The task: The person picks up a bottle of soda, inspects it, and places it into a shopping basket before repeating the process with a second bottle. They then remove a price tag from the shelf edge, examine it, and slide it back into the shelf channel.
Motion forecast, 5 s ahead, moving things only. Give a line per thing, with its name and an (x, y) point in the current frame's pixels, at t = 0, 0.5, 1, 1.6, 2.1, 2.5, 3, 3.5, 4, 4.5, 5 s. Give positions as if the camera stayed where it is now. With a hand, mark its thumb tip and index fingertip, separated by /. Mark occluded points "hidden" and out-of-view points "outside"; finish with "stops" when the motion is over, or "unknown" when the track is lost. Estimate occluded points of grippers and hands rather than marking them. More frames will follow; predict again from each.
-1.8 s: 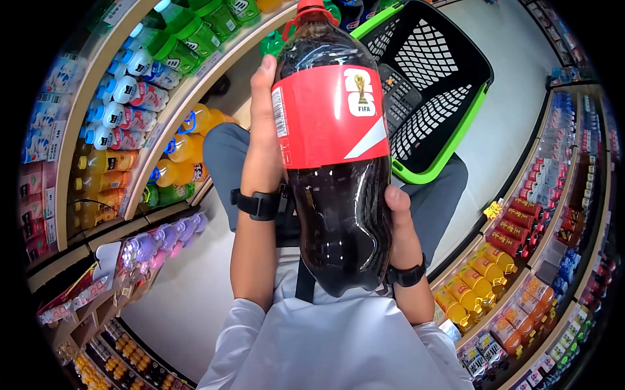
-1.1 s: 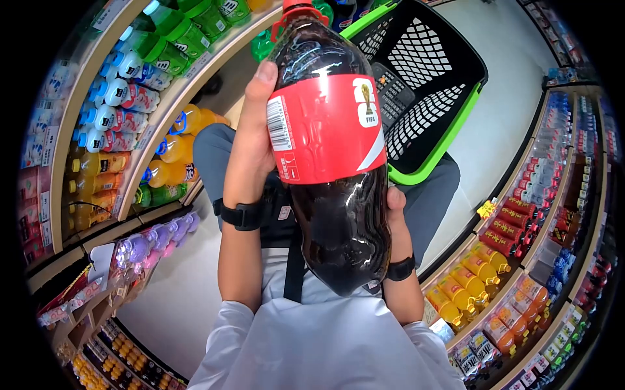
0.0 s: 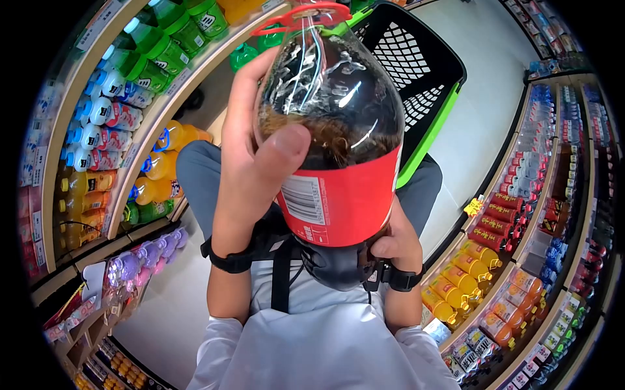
large cola bottle with red label: (332, 161) (329, 133) (364, 103) (391, 106) (367, 133) (356, 129) (356, 124) stops
black shopping basket with green rim: (410, 83) (410, 83) (410, 83) (410, 83) (396, 88) (374, 80) (373, 90) (375, 88) (363, 84) (360, 90) (361, 91)
left hand: (303, 119)/(285, 50) (350, 142)/(277, 59) (462, 65)/(390, 2) (411, 103)/(410, 89) (375, 138)/(381, 128) (361, 133)/(358, 129) (317, 68)/(314, 55) (297, 74)/(283, 76) (272, 75)/(276, 75) (236, 133)/(231, 131) (246, 139)/(232, 130)
right hand: (380, 245)/(353, 164) (348, 196)/(366, 127) (392, 172)/(410, 97) (427, 108)/(449, 93) (425, 94)/(431, 92) (428, 94)/(430, 93) (425, 94)/(432, 88) (430, 111)/(452, 105) (430, 113)/(450, 105) stops

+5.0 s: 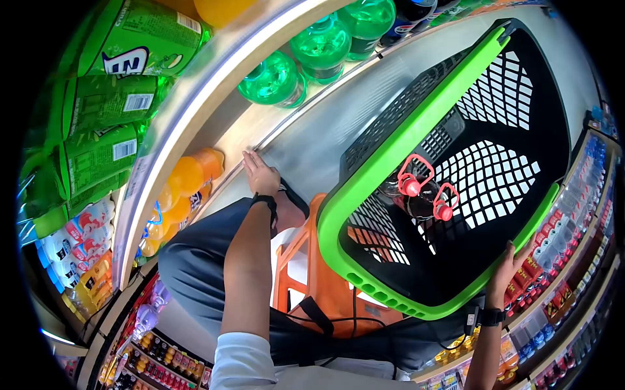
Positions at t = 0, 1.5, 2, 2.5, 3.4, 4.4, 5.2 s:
black shopping basket with green rim: (447, 171) (446, 176) (443, 184) (452, 178) (476, 299) stops
white and orange paper price tags: hidden (250, 156) (250, 147) (263, 156) outside outside outside
left hand: (270, 168)/(250, 151) (255, 161)/(249, 152) (256, 152)/(256, 150) (261, 142)/(262, 142) outside outside outside
right hand: (513, 243)/(536, 231) (513, 243)/(535, 231) (515, 243)/(534, 233) (510, 240)/(533, 231) outside outside outside

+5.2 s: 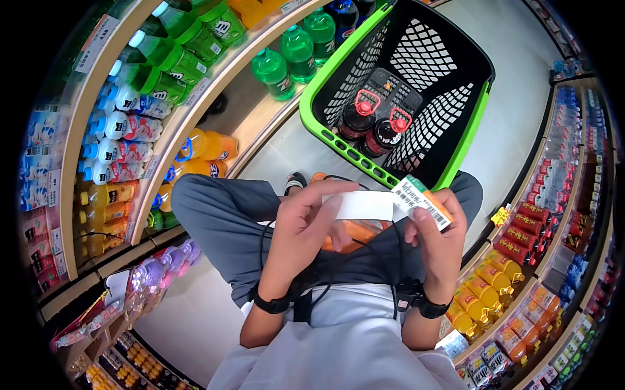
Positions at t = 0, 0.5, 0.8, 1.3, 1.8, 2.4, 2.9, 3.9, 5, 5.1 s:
white and orange paper price tags: (398, 205) (381, 213) (370, 213) (373, 211) (374, 213) (377, 218) (379, 214) (373, 207) stops
left hand: (336, 201)/(353, 187) (359, 218)/(361, 193) (348, 214)/(348, 185) (353, 216)/(351, 192) (349, 217)/(351, 193) (351, 223)/(359, 191) (354, 224)/(356, 194) (343, 217)/(347, 171) (345, 216)/(354, 183) (349, 215)/(357, 180)
right hand: (417, 208)/(421, 208) (385, 220)/(398, 217) (384, 216)/(385, 211) (392, 209)/(392, 210) (387, 212)/(394, 211) (392, 216)/(397, 213) (395, 212)/(398, 213) (388, 212)/(396, 206) (382, 211)/(387, 202) (378, 212)/(388, 202)

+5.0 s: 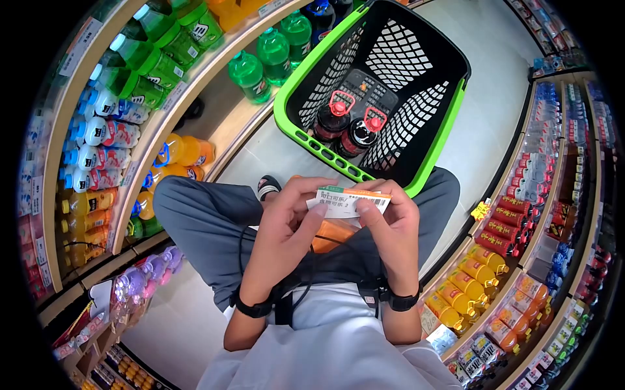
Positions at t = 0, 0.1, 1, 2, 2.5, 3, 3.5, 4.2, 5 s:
white and orange paper price tags: (349, 203) (346, 205) (340, 206) (343, 212) (341, 209) (335, 211) (328, 215) (338, 210) (336, 213)
left hand: (319, 214)/(327, 180) (323, 212)/(329, 176) (320, 213)/(325, 174) (319, 205)/(334, 189) (317, 214)/(329, 191) (314, 212)/(325, 190) (308, 214)/(319, 195) (324, 227)/(326, 178) (325, 230)/(328, 191)
right hand: (356, 207)/(361, 197) (352, 208)/(362, 197) (364, 202)/(366, 178) (353, 201)/(350, 192) (355, 204)/(357, 195) (339, 232)/(352, 181) (333, 235)/(345, 195) (345, 229)/(356, 189) (345, 229)/(351, 194)

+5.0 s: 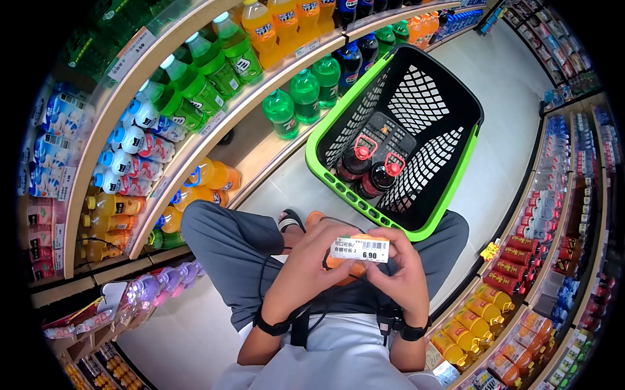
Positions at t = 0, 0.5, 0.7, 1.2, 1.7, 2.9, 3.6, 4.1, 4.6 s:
black shopping basket with green rim: (398, 141) (398, 141) (397, 137) (393, 136) (388, 138) (382, 155) (384, 149) stops
white and orange paper price tags: (359, 249) (299, 208) (263, 165) (259, 172) (251, 175) (258, 171) (256, 176) stops
left hand: (349, 263)/(354, 230) (284, 213)/(288, 199) (254, 169)/(253, 168) (254, 177)/(252, 177) (248, 180)/(246, 181) (259, 172)/(258, 175) (255, 176)/(256, 180) stops
right hand: (365, 263)/(372, 233) (311, 221)/(299, 187) (294, 158)/(305, 122) (306, 155)/(323, 125) stops

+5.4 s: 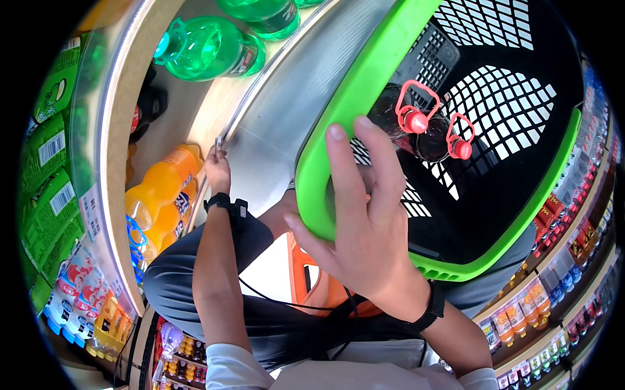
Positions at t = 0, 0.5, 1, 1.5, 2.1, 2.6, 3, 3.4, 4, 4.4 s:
black shopping basket with green rim: (444, 125) (439, 124) (430, 118) (430, 115) (426, 121) (429, 121) (436, 122) (429, 127) (438, 136) (438, 139)
white and orange paper price tags: (219, 143) (217, 139) (220, 132) (221, 131) (221, 133) (225, 129) (227, 125) (228, 132) (224, 135) (216, 130)
left hand: (219, 148)/(221, 147) (216, 142)/(217, 142) (216, 135)/(215, 137) (218, 137)/(217, 137) (218, 139)/(216, 142) (223, 137)/(220, 136) (222, 134)/(220, 132) (225, 139)/(222, 141) (224, 135)/(223, 130) (216, 134)/(217, 133)

